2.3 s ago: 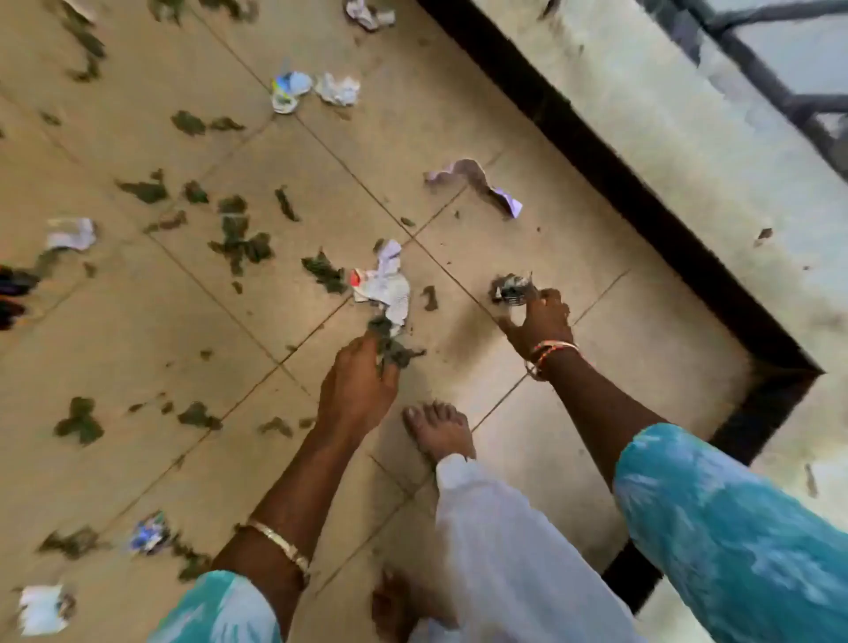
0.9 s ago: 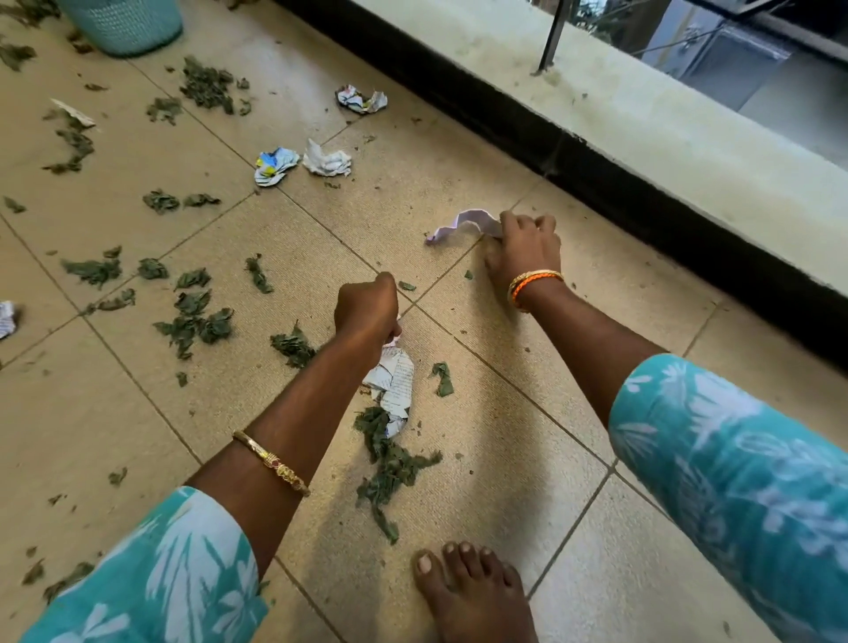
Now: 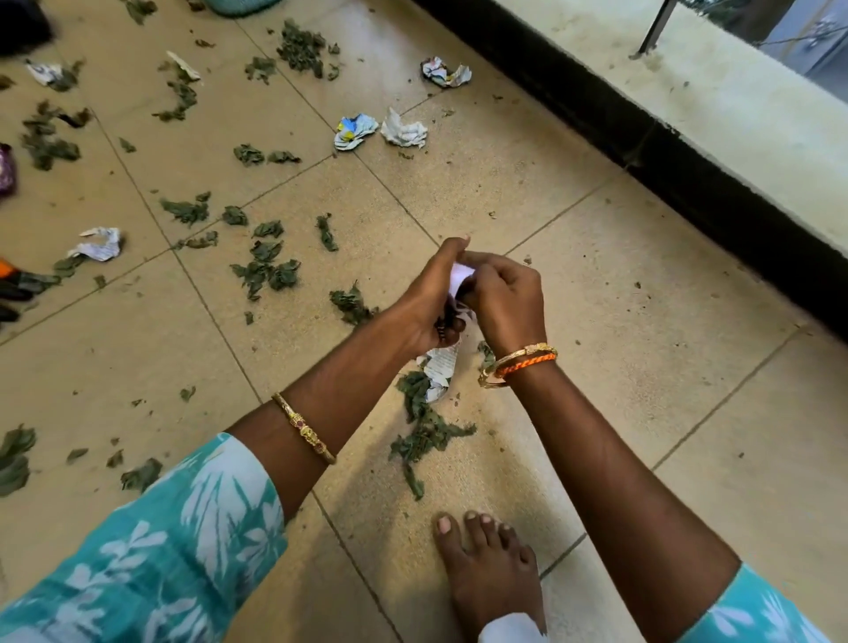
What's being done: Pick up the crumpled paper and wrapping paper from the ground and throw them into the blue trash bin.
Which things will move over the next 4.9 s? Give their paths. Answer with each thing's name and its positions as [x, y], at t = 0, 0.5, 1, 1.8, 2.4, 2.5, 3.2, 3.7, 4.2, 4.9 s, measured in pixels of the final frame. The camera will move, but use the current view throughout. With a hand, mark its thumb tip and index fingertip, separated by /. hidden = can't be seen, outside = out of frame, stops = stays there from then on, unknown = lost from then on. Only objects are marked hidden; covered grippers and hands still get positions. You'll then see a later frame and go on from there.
small dark printed wrapper: [449, 318] [372, 331] [322, 382] [360, 403] hidden hidden hidden hidden hidden hidden
lavender paper strip: [458, 278] [366, 310] [367, 333] [368, 377] [324, 383] [315, 387] [142, 499] outside outside outside
crumpled white paper with orange patch: [440, 367] [440, 367] [436, 304] [389, 367] [336, 365] [329, 372] [126, 479] outside outside outside
small white lined paper scrap: [438, 297] [438, 297] [438, 297] [438, 297] [436, 296] [422, 287] hidden hidden hidden hidden
left hand: [461, 246]/[482, 290] [361, 292]/[386, 289] [350, 309]/[348, 330] [393, 314]/[406, 345] [338, 335]/[335, 344] [333, 340]/[332, 345] [118, 438]/[108, 463] outside outside outside
right hand: [470, 268]/[455, 248] [440, 317]/[456, 287] [470, 302]/[457, 293] [418, 351]/[396, 335] [444, 300]/[435, 291] [421, 288]/[418, 281] [148, 410]/[145, 418] outside outside outside

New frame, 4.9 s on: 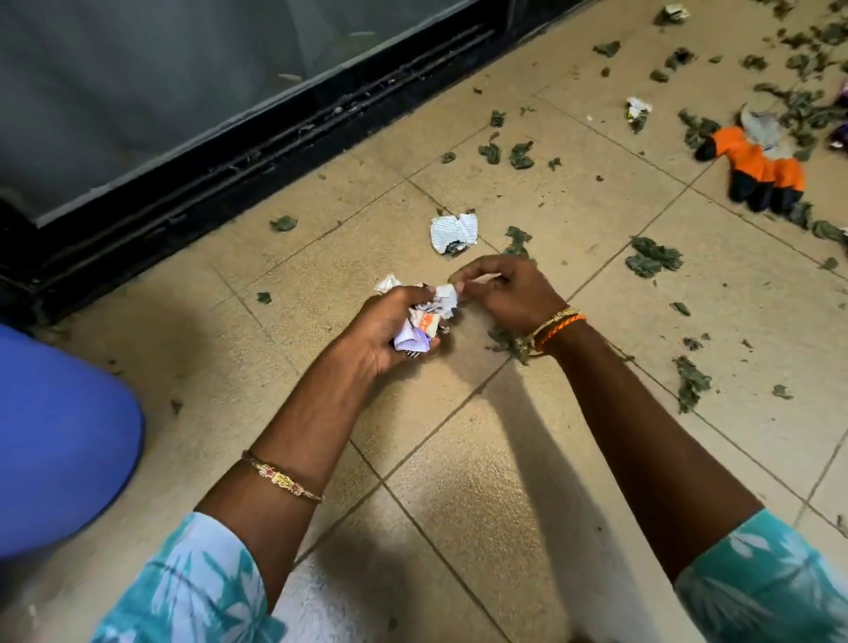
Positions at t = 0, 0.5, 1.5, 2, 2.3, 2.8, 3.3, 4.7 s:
lavender paper strip: [411, 339] [360, 332] [689, 191] outside [797, 261] [794, 254] outside outside
crumpled white paper with orange patch: [424, 321] [370, 315] [725, 178] outside [820, 252] [819, 251] outside outside
crumpled white lined paper: [453, 232] [458, 239] [750, 171] hidden hidden hidden hidden hidden
left hand: [437, 297]/[448, 298] [380, 293]/[372, 298] [771, 147]/[778, 150] outside [835, 230]/[826, 235] [840, 234]/[831, 234] outside outside
right hand: [460, 286]/[457, 285] [464, 256]/[451, 248] [780, 186]/[775, 159] outside outside outside outside outside

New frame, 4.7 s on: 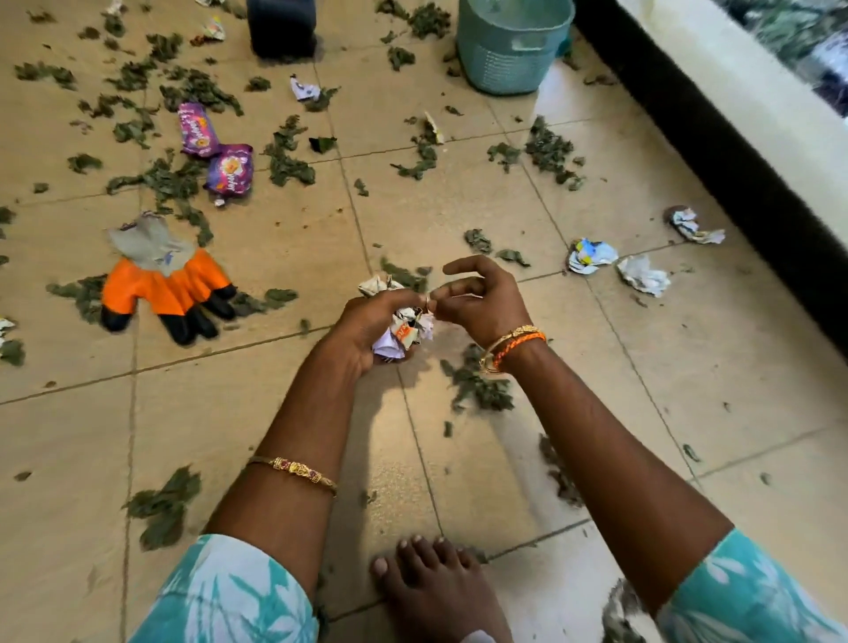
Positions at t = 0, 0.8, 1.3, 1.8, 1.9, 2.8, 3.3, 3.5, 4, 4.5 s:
lavender paper strip: [387, 345] [470, 350] [499, 361] [515, 365] [519, 369] [517, 301] [511, 336] [497, 367] [351, 488] hidden
crumpled white paper with orange patch: [405, 331] [486, 337] [520, 348] [537, 354] [538, 355] [536, 284] [536, 317] [531, 346] [414, 400] hidden
crumpled light blue and yellow paper: [591, 256] [579, 251] [582, 287] [581, 318] [579, 326] [577, 251] [598, 261] [638, 244] hidden hidden
crumpled white paper: [644, 276] [644, 276] [644, 276] [644, 276] [641, 273] [654, 234] [671, 259] [695, 273] hidden hidden
crumpled white and brown printed paper: [694, 225] [694, 225] [694, 225] [694, 225] [694, 225] [673, 219] [666, 245] [690, 256] hidden hidden
left hand: [426, 306]/[426, 309] [518, 296]/[524, 302] [565, 299]/[562, 311] [576, 310]/[579, 317] [576, 311]/[581, 317] [568, 236]/[577, 247] [600, 242]/[598, 252] [622, 234]/[651, 229] unknown
right hand: [444, 308]/[450, 277] [572, 271]/[567, 255] [598, 296]/[607, 289] [627, 290]/[633, 290] [641, 276]/[655, 271] [671, 234]/[667, 223] [696, 266]/[693, 237] [738, 261]/[718, 246] unknown

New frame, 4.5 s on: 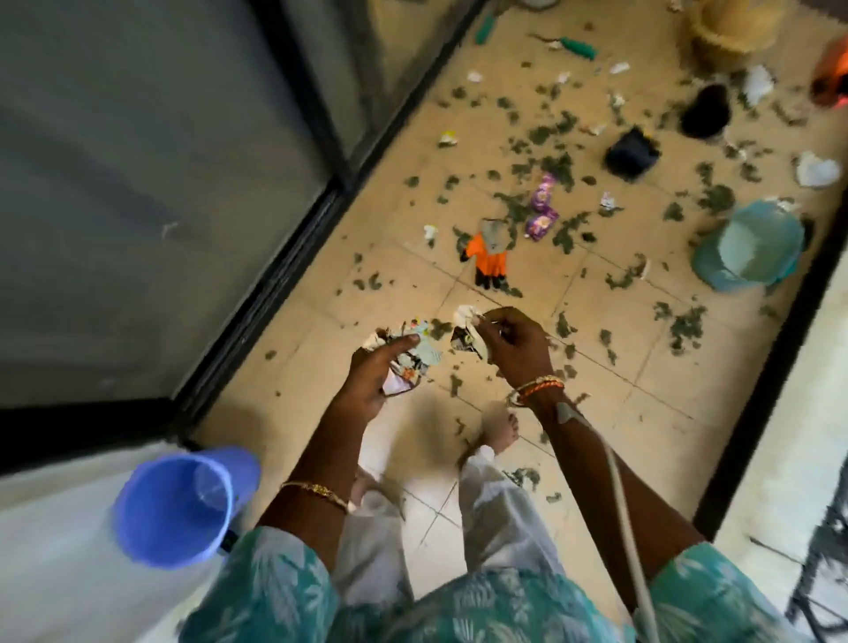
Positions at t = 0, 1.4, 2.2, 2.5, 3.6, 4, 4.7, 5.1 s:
lavender paper strip: [395, 383] [226, 496] [226, 496] hidden hidden hidden hidden hidden
small white and yellow wrapper: [429, 233] [429, 233] [429, 233] [429, 233] [426, 229] [445, 216] hidden hidden
left hand: [417, 344]/[421, 339] [164, 541]/[186, 529] [264, 406]/[251, 396] [373, 321]/[354, 306] [411, 222]/[410, 218] [442, 207]/[451, 218] [476, 204]/[483, 205] [485, 201]/[492, 200]
right hand: [477, 323]/[481, 330] [183, 490]/[184, 485] [308, 343]/[315, 344] [444, 274]/[448, 271] [428, 230]/[425, 226] [447, 216]/[456, 211] [536, 194]/[550, 195] [547, 191]/[548, 186]

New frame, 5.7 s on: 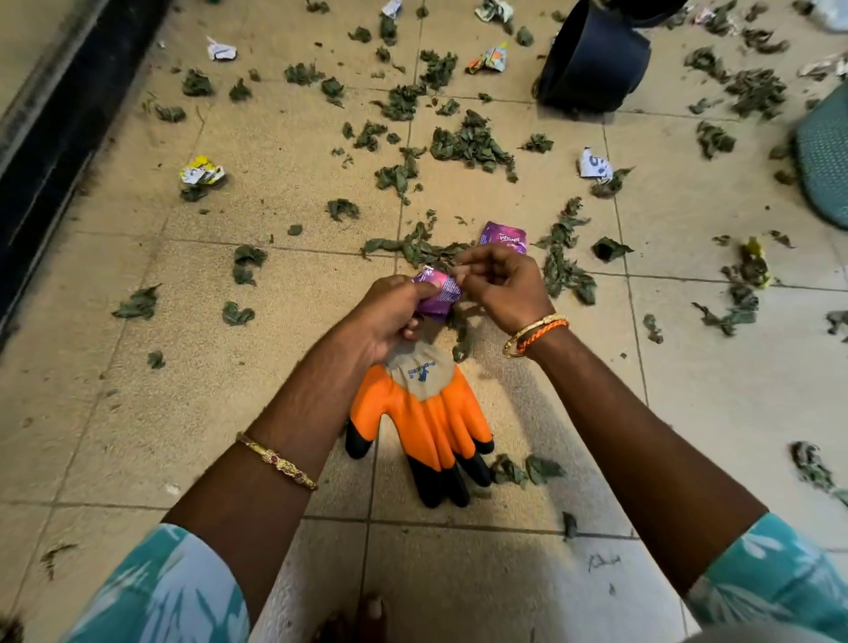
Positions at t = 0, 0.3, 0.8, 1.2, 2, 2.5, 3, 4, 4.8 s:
narrow purple snack wrapper: [436, 290] [424, 296] [415, 317] [448, 306] [546, 179] [643, 51] hidden hidden hidden
wide purple snack wrapper: [502, 240] [499, 262] [519, 249] [546, 260] [582, 211] [710, 32] [564, 133] [562, 170] [630, 225]
white paper scrap with dark lettering: [595, 166] [595, 166] [595, 166] [595, 166] [595, 166] [597, 165] [600, 164] [692, 150] hidden
left hand: [435, 285]/[436, 294] [425, 288]/[427, 284] [407, 306]/[426, 284] [468, 251]/[470, 281] [574, 181]/[586, 186] outside/[707, 4] [571, 115]/[575, 125] [603, 155]/[613, 166] [689, 208]/[658, 220]
right hand: [471, 274]/[464, 263] [514, 266]/[534, 274] [529, 261]/[546, 252] [548, 276]/[541, 255] [606, 191]/[600, 192] [782, 37]/[802, 10] [610, 170]/[609, 152] [705, 146]/[714, 143] [801, 266]/[793, 270]

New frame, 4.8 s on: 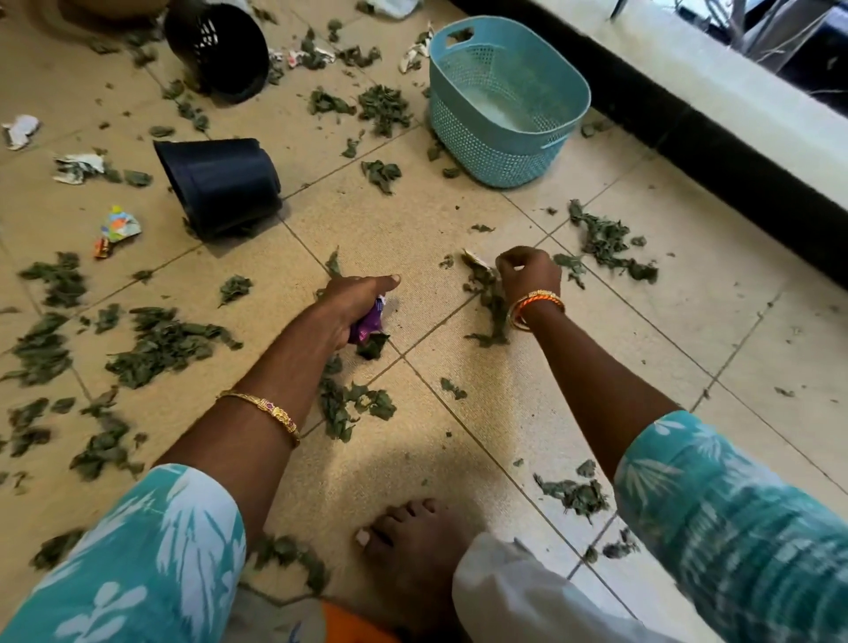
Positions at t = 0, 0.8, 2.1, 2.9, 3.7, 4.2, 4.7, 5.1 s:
wide purple snack wrapper: [368, 321] [390, 314] [25, 447] [5, 521] outside outside outside outside
white paper scrap with dark lettering: hidden [407, 294] [19, 415] outside hidden hidden hidden hidden
multicoloured orange wrapper: [117, 229] [117, 229] [116, 219] outside hidden hidden hidden hidden
left hand: [400, 278]/[387, 293] [419, 266]/[429, 273] [3, 415]/[14, 396] outside outside outside outside outside
right hand: [506, 257]/[504, 258] [478, 250]/[464, 250] [121, 253]/[116, 242] [7, 442]/outside outside outside outside outside

